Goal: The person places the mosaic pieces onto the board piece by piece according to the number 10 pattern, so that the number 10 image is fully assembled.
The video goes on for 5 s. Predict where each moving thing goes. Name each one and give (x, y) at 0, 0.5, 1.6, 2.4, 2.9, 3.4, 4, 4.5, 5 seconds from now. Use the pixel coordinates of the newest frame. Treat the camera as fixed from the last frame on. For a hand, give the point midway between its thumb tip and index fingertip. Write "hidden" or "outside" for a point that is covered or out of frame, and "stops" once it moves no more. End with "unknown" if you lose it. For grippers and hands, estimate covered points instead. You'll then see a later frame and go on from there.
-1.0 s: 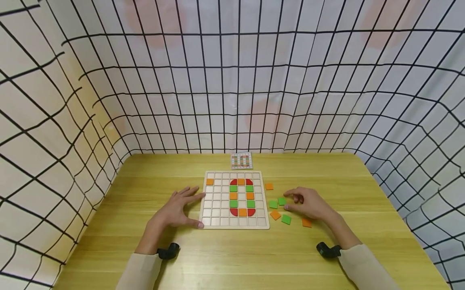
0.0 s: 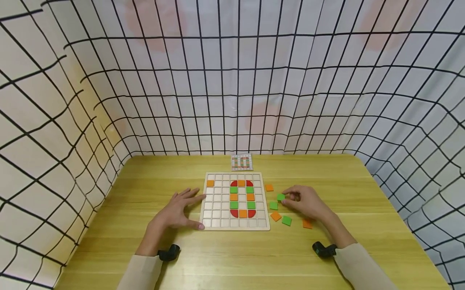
green square mosaic tile: (280, 197) (260, 186) (217, 183) stops
right hand: (284, 198) (264, 186) (221, 183) (222, 181) (235, 181) (262, 183) (272, 187) stops

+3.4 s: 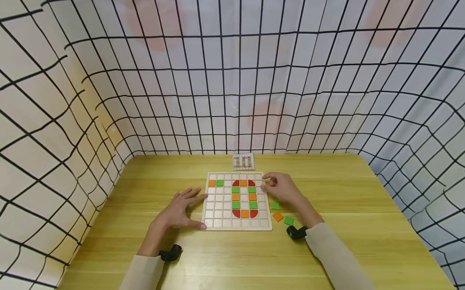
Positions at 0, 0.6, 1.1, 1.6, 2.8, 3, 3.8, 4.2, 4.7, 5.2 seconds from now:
orange square mosaic tile: (272, 184) (271, 187) (273, 188) (272, 187) (226, 190) (221, 189) stops
right hand: (264, 183) (275, 187) (276, 189) (276, 188) (230, 190) (225, 190) (224, 189) (227, 188) (250, 188) (277, 194)

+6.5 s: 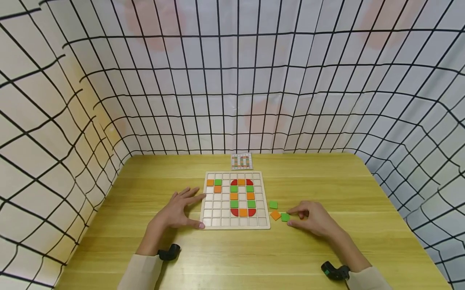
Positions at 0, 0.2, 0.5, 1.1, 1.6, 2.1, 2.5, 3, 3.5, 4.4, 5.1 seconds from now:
green square mosaic tile: (286, 217) (285, 217) (282, 210) (261, 198) (236, 193) (219, 194) stops
right hand: (289, 217) (289, 216) (285, 211) (266, 199) (240, 195) (224, 196) (222, 197) (223, 196) (249, 192) (290, 206) (314, 221)

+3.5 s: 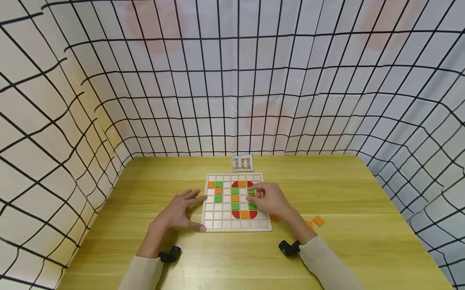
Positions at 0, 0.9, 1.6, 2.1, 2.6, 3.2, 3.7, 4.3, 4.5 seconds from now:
orange square mosaic tile: (318, 221) (318, 221) (318, 221) (319, 221) (309, 213) (275, 200) (239, 197) (218, 206) (217, 206)
right hand: (250, 194) (292, 208) (316, 223) (320, 221) (310, 214) (278, 201) (242, 199) (221, 206) (220, 206)

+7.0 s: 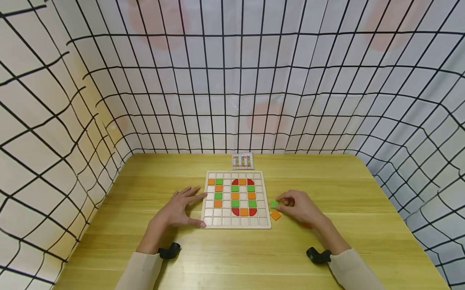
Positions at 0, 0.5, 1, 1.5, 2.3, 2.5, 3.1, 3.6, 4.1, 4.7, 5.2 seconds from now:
green square mosaic tile: (275, 205) (277, 203) (277, 201) (262, 199) (221, 209) (218, 211) stops
right hand: (279, 204) (282, 204) (281, 203) (267, 201) (227, 210) (224, 212) (223, 213) (236, 207) (267, 203) (279, 213) (280, 214)

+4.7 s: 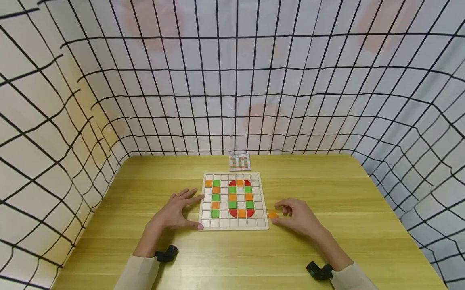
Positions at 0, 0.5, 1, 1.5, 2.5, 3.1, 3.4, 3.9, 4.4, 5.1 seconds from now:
orange square mosaic tile: (272, 215) (273, 214) (273, 210) (257, 202) (209, 211) (206, 214) stops
right hand: (276, 213) (277, 215) (277, 212) (261, 205) (213, 213) (210, 214) (210, 213) (227, 207) (254, 206) (293, 210)

